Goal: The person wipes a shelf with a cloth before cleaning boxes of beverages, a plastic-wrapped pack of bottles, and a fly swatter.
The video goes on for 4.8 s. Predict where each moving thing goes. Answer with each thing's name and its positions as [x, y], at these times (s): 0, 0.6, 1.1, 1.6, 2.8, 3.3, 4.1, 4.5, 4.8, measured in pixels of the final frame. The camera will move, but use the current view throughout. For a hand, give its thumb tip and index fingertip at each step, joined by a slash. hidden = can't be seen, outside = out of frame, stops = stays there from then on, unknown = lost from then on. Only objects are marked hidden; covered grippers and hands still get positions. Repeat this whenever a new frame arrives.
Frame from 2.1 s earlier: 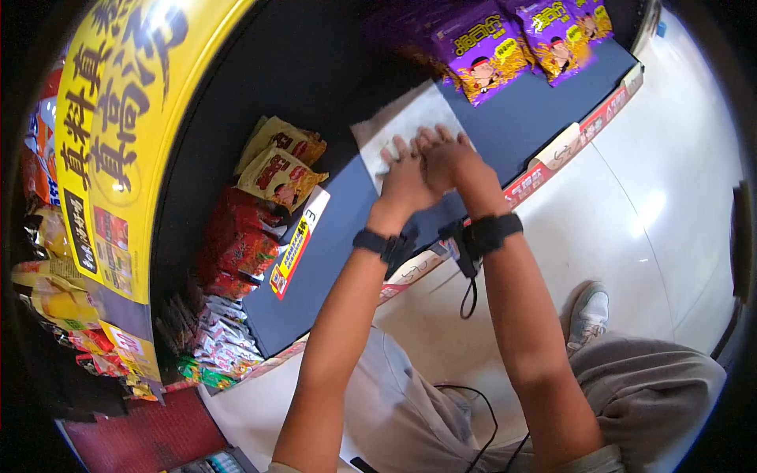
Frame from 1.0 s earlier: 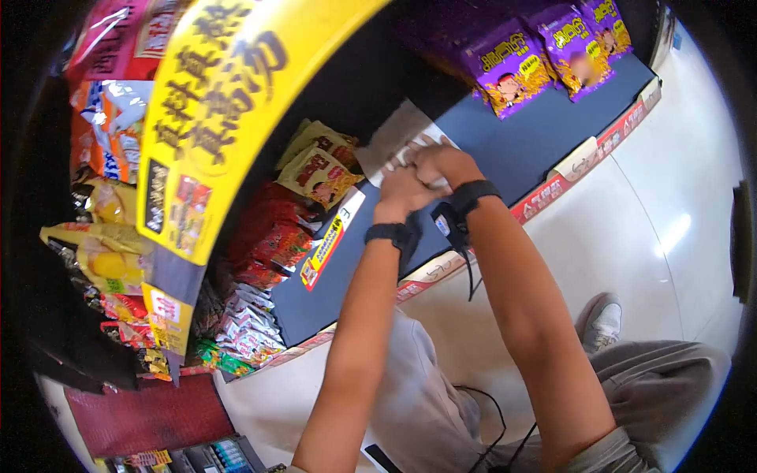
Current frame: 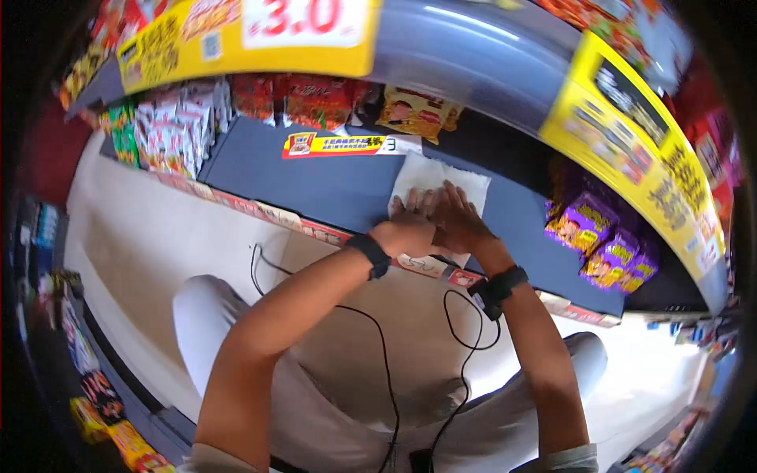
white cleaning cloth: [440, 199] [380, 188] [352, 198] [294, 216] [72, 263] [55, 217] [47, 216] [52, 197] [52, 188]
left hand: [447, 252]/[444, 206] [379, 243]/[383, 201] [325, 187]/[331, 179] [270, 200]/[270, 193] [64, 273]/[64, 272] [47, 224]/[46, 225] [42, 220]/[42, 223] [47, 200]/[47, 202] [46, 187]/[46, 186]
right hand: [431, 237]/[441, 195] [375, 239]/[372, 197] [356, 214]/[365, 196] [306, 221]/[310, 214] [70, 242]/[68, 239] [55, 203]/[55, 201] [46, 207]/[46, 204] [50, 189]/[50, 188] [52, 180]/[52, 180]

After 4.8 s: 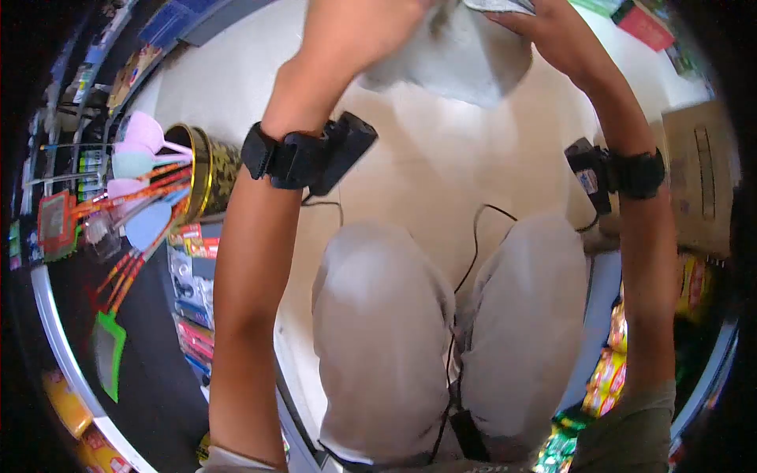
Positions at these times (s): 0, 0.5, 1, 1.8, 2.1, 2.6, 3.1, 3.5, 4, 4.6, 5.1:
white cleaning cloth: [452, 50] outside outside outside outside hidden hidden hidden hidden hidden hidden
right hand: [487, 0]/outside outside outside outside outside unknown

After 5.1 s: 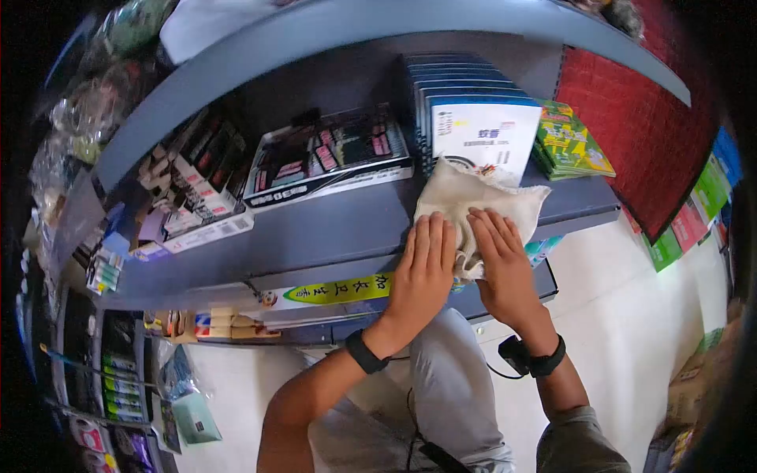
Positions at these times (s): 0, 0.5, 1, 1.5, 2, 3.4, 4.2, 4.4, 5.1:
white cleaning cloth: [475, 213] [350, 240] [307, 229] [320, 222] [313, 231] [294, 230] [295, 237] [309, 232] [295, 233]
left hand: [442, 260]/[443, 225] [325, 295]/[323, 254] [290, 266]/[285, 242] [307, 263]/[305, 227] [303, 273]/[303, 237] [317, 278]/[291, 244] [289, 279]/[283, 248] [312, 278]/[298, 239] [309, 275]/[283, 236]
right hand: [488, 268]/[474, 217] [374, 300]/[347, 247] [326, 278]/[314, 221] [343, 269]/[331, 219] [328, 274]/[318, 228] [317, 262]/[305, 226] [319, 282]/[299, 233] [335, 273]/[313, 224] [309, 278]/[295, 232]

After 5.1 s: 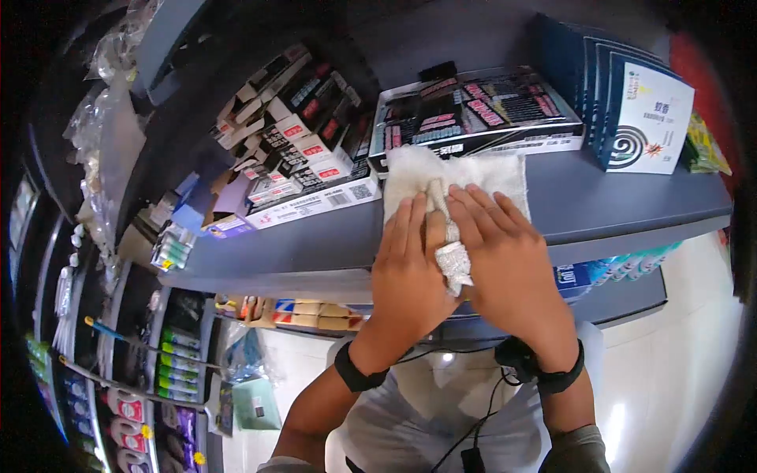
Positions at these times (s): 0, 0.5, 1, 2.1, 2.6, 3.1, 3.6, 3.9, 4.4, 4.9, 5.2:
white cleaning cloth: [452, 203] [452, 198] [433, 204] [262, 239] [251, 247] [232, 255] [225, 250] [226, 252] [209, 254] [220, 250] [212, 252]
left hand: [461, 264]/[436, 207] [473, 272]/[445, 208] [434, 253]/[422, 212] [266, 275]/[268, 246] [262, 280]/[242, 244] [240, 288]/[225, 252] [233, 282]/[221, 251] [235, 285]/[221, 250] [213, 286]/[207, 262] [224, 280]/[215, 251] [219, 283]/[207, 256]
right hand: [467, 268]/[459, 201] [484, 276]/[464, 202] [471, 276]/[434, 199] [259, 284]/[265, 255] [260, 287]/[247, 246] [240, 288]/[231, 256] [234, 279]/[224, 250] [236, 285]/[228, 254] [216, 282]/[215, 262] [224, 282]/[227, 254] [219, 282]/[219, 255]

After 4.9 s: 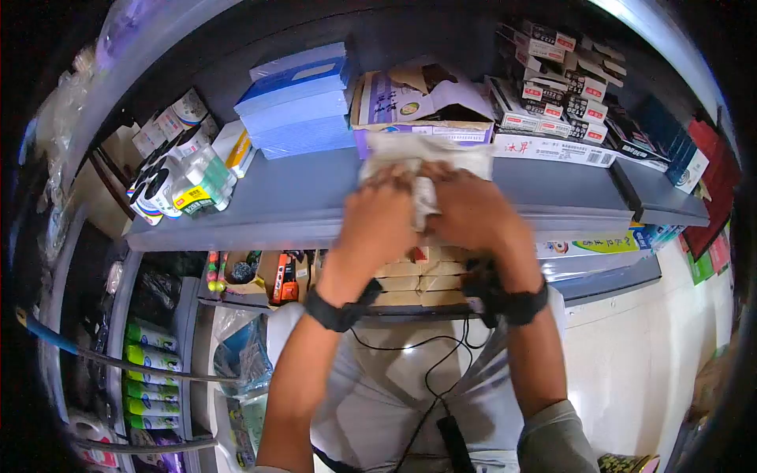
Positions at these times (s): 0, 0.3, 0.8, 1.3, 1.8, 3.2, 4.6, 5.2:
white cleaning cloth: [426, 168] [373, 172] [439, 167] [422, 173] [410, 188] [413, 194] [520, 185] [709, 273]
left hand: [408, 222]/[403, 169] [377, 230]/[353, 179] [434, 225]/[423, 180] [418, 222]/[405, 184] [393, 267]/[388, 269] [306, 258]/[304, 268] [500, 228]/[491, 189] [703, 275]/[710, 263]
right hand: [429, 223]/[434, 177] [382, 227]/[378, 181] [456, 223]/[445, 173] [441, 229]/[426, 180] [461, 214]/[431, 173] [461, 218]/[435, 175] [514, 224]/[515, 213] [710, 281]/[713, 272]

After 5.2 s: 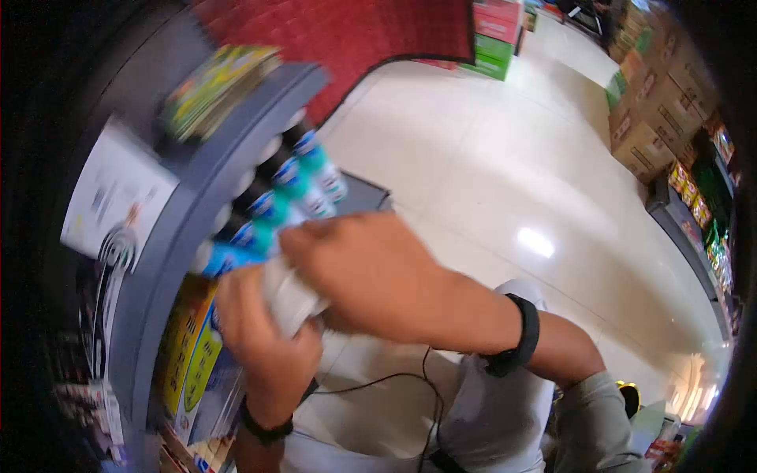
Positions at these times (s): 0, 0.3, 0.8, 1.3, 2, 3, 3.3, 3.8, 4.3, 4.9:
white cleaning cloth: [290, 296] [504, 119] [460, 116] [589, 94] [599, 33] hidden hidden outside outside hidden
left hand: [298, 299]/[272, 269] [488, 122]/[488, 100] [444, 105]/[448, 104] [576, 84]/[579, 86] [594, 29]/[597, 27] unknown
right hand: [327, 289]/[312, 260] [520, 118]/[513, 104] [463, 106]/[460, 102] [595, 96]/[591, 94] [606, 39]/[603, 37] unknown

